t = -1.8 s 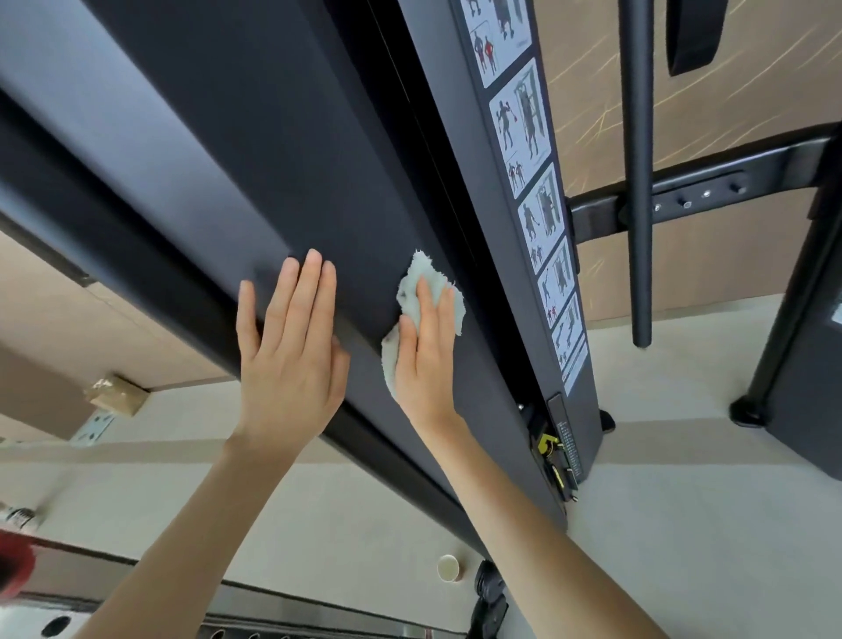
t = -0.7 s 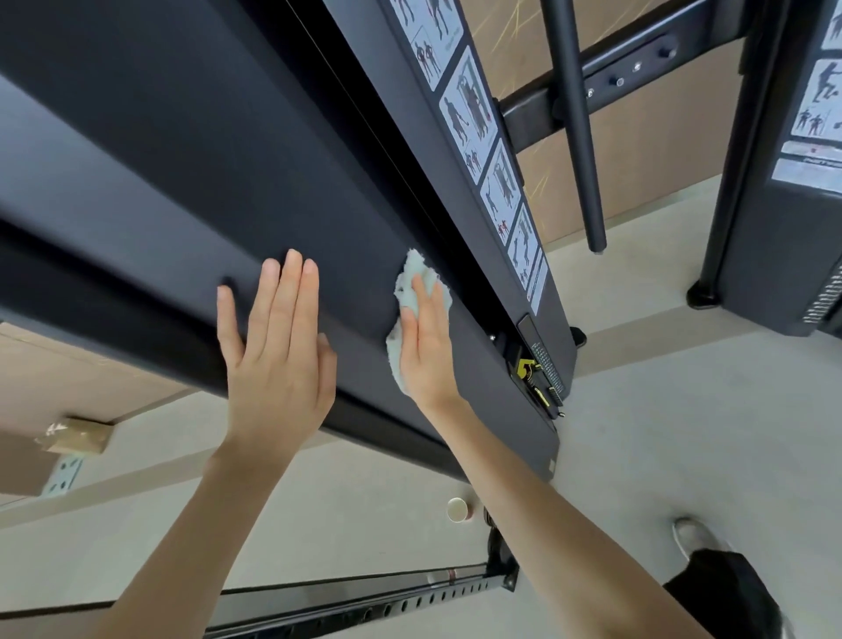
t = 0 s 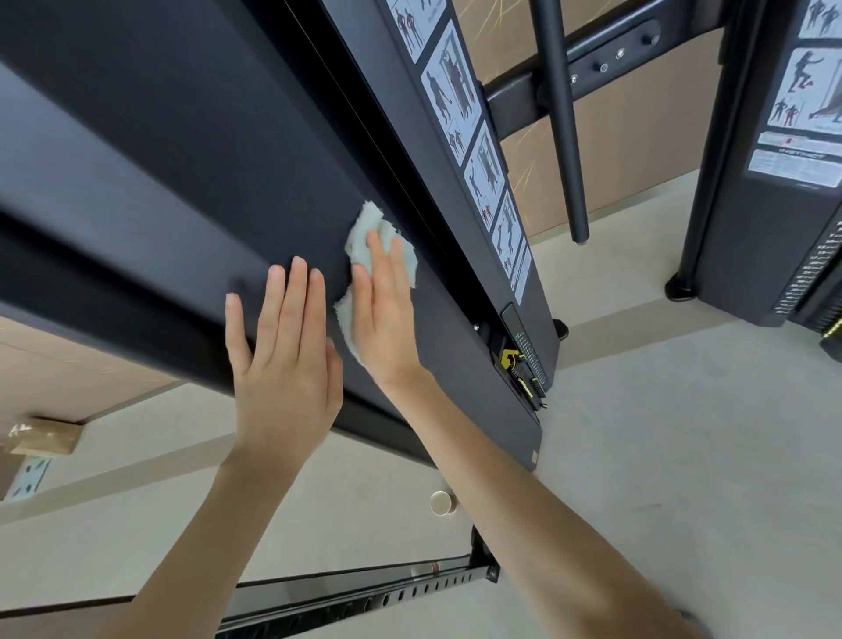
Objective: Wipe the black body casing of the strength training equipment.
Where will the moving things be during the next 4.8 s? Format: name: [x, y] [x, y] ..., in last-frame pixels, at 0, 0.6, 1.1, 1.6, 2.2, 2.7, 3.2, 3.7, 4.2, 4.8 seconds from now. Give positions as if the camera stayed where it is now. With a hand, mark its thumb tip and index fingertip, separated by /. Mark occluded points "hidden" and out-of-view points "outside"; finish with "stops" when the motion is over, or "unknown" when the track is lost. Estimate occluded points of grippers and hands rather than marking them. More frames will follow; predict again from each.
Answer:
light blue cleaning cloth: [375, 271] [399, 292] [447, 340] [470, 376] [488, 389] [502, 404] [505, 411] [509, 422] [518, 423] [526, 432]
left hand: [312, 326]/[299, 267] [369, 379]/[368, 329] [406, 383]/[394, 348] [417, 413]/[415, 379] [449, 436]/[452, 404] [477, 432]/[471, 412] [490, 439]/[482, 420] [490, 436]/[482, 419] [502, 437]/[495, 419] [505, 439]/[501, 422]
right hand: [363, 269]/[367, 238] [384, 301]/[384, 266] [445, 338]/[442, 311] [466, 374]/[468, 347] [484, 388]/[488, 366] [501, 407]/[499, 386] [504, 417]/[499, 396] [508, 423]/[503, 404] [517, 423]/[516, 407] [526, 427]/[526, 413]

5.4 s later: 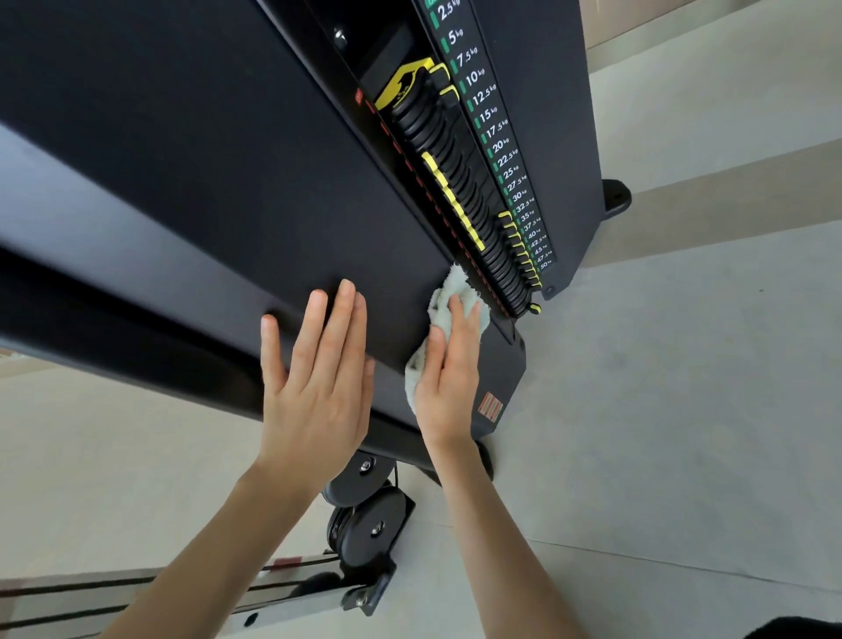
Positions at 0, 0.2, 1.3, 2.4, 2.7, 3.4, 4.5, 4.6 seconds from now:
light blue cleaning cloth: [447, 329] [475, 359] [442, 371] [155, 167] [180, 203] [319, 306] outside outside
left hand: [355, 346]/[343, 288] [361, 358]/[352, 302] [153, 353]/[101, 267] [16, 325]/outside [77, 352]/outside [148, 376]/[45, 298] outside outside
right hand: [440, 328]/[451, 296] [475, 352]/[484, 327] [450, 350]/[459, 323] [143, 202]/[22, 172] [166, 259]/[85, 217] [306, 318]/[242, 305] outside outside

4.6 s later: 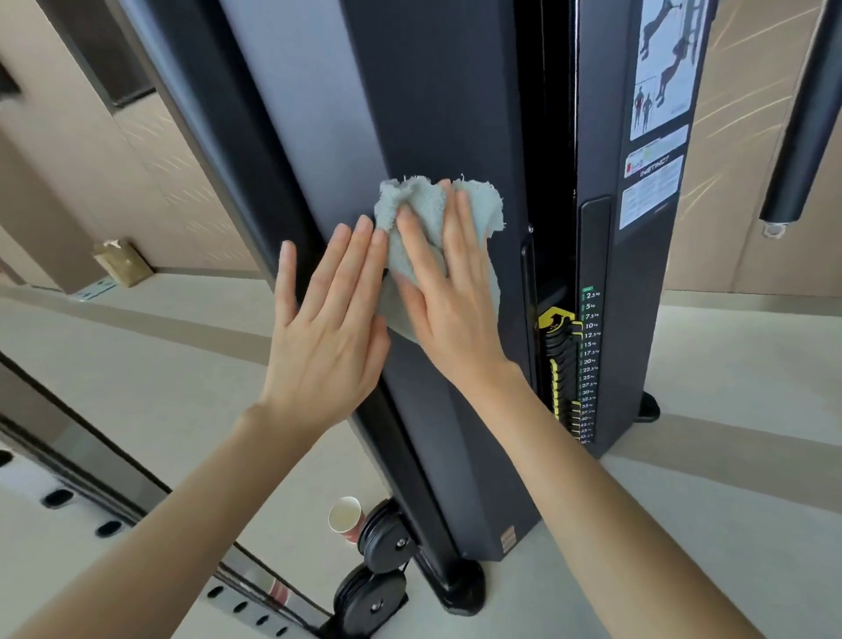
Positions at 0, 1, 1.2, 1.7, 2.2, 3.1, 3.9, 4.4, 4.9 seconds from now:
light blue cleaning cloth: [441, 250] [494, 492] [505, 502] [522, 525] [514, 443] [499, 390] hidden hidden hidden
left hand: [362, 298]/[365, 224] [477, 465]/[495, 430] [493, 478]/[513, 442] [490, 472]/[508, 436] [475, 452]/[489, 418] [466, 369]/[483, 328] unknown
right hand: [401, 255]/[408, 204] [486, 489]/[502, 468] [499, 498]/[511, 479] [529, 511]/[543, 500] [507, 445]/[521, 420] [493, 386]/[503, 359] unknown

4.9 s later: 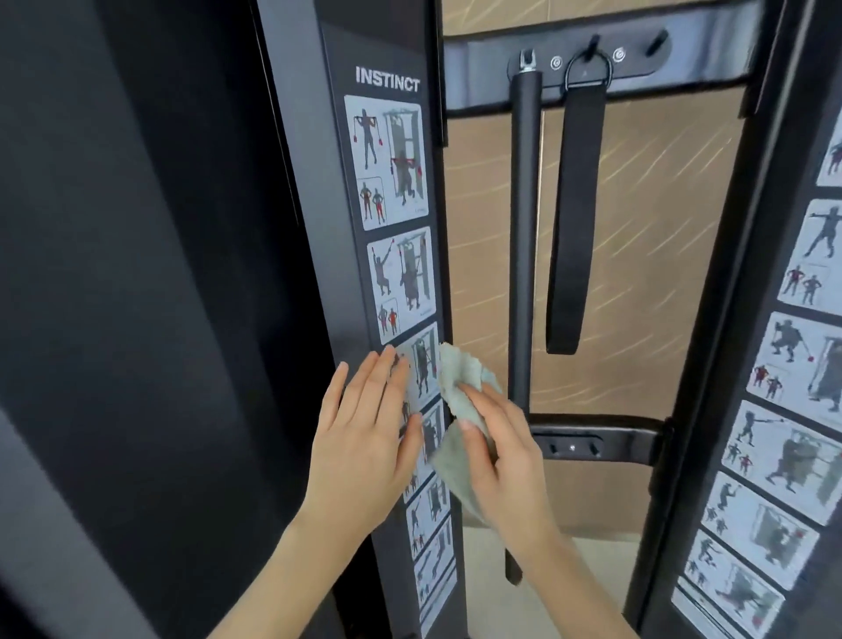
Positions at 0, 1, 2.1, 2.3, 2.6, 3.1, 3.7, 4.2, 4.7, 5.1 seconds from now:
light blue cleaning cloth: [470, 422] [437, 63] outside outside outside outside outside outside [356, 33] [386, 107]
left hand: [413, 408]/[394, 360] [344, 78]/[317, 1] [307, 28]/outside [295, 24]/outside [295, 25]/outside [298, 26]/outside [304, 65]/outside [309, 128]/[289, 58] [312, 147]/[288, 89] [329, 189]/[305, 136]
right hand: [467, 418]/[457, 379] [436, 65]/[424, 26] outside outside outside outside outside outside [328, 27]/outside [355, 101]/[340, 53]

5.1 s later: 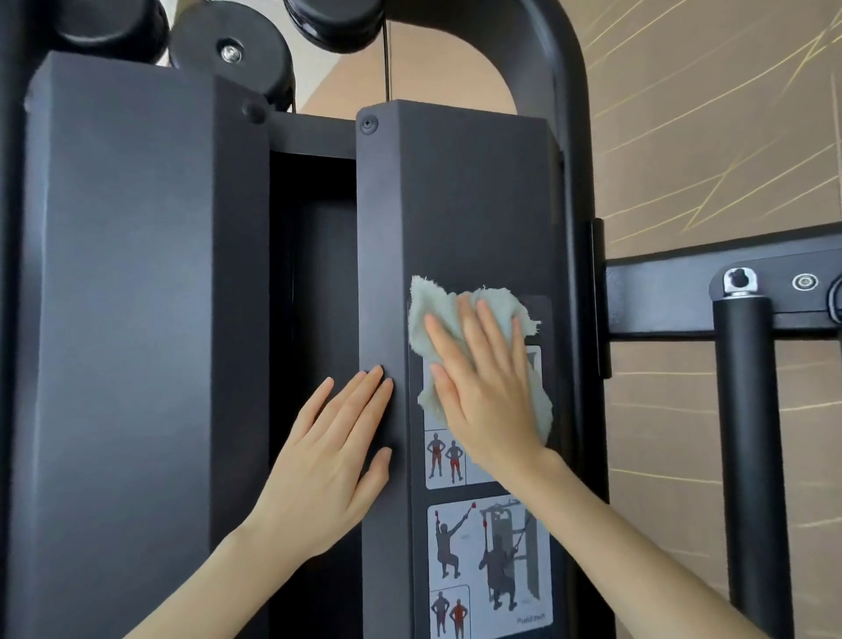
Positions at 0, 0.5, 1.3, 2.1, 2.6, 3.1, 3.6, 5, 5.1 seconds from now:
light blue cleaning cloth: [478, 356] [434, 379] [498, 486] [431, 426] [471, 532] [524, 565] [480, 591] outside outside
left hand: [384, 443]/[384, 383] [362, 478]/[362, 412] [388, 538]/[392, 465] [338, 558]/[335, 480] [359, 631]/[365, 542] outside/[397, 554] outside/[395, 554] outside/[388, 632] outside
right hand: [438, 353]/[434, 310] [395, 386]/[380, 354] [460, 493]/[447, 448] [398, 431]/[388, 396] [435, 535]/[417, 504] [482, 566]/[480, 516] [438, 592]/[433, 545] outside outside

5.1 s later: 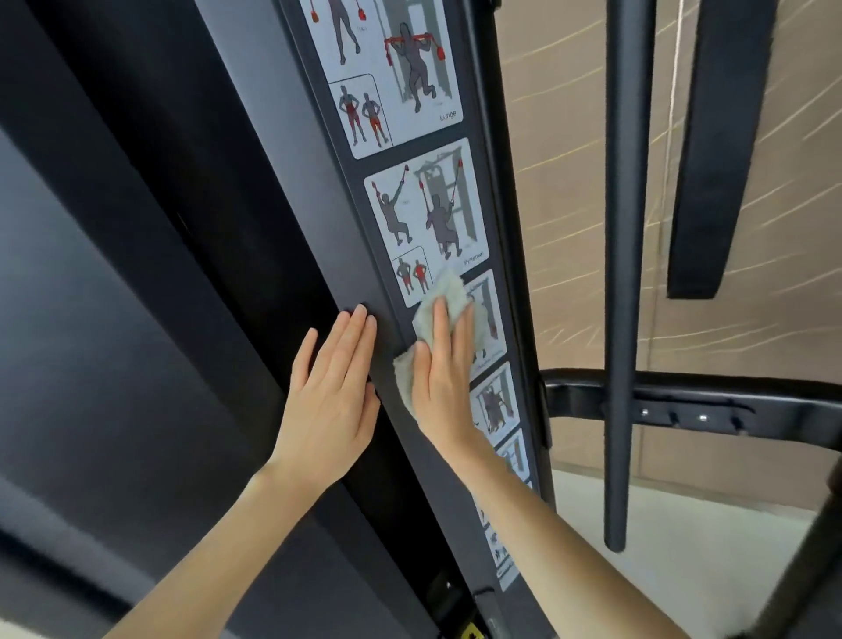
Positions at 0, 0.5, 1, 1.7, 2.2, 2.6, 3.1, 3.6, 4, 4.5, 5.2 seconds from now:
light blue cleaning cloth: [437, 332] [483, 400] [475, 416] [513, 436] [529, 517] [493, 504] [514, 543] [532, 563] [534, 575] [529, 569] [539, 597]
left hand: [363, 380]/[367, 319] [400, 409]/[398, 353] [431, 456]/[425, 405] [459, 494]/[446, 462] [464, 551]/[457, 522] [451, 560]/[458, 526] [488, 587]/[483, 559] [493, 592]/[487, 570] [494, 589]/[489, 571] [501, 594]/[500, 574] [503, 601]/[514, 576]
right hand: [423, 333]/[438, 296] [474, 393]/[493, 362] [459, 418]/[477, 387] [498, 437]/[516, 404] [519, 521]/[533, 487] [480, 514]/[488, 479] [502, 549]/[511, 521] [525, 566]/[533, 540] [527, 577]/[536, 553] [523, 574]/[527, 548] [534, 598]/[538, 576]

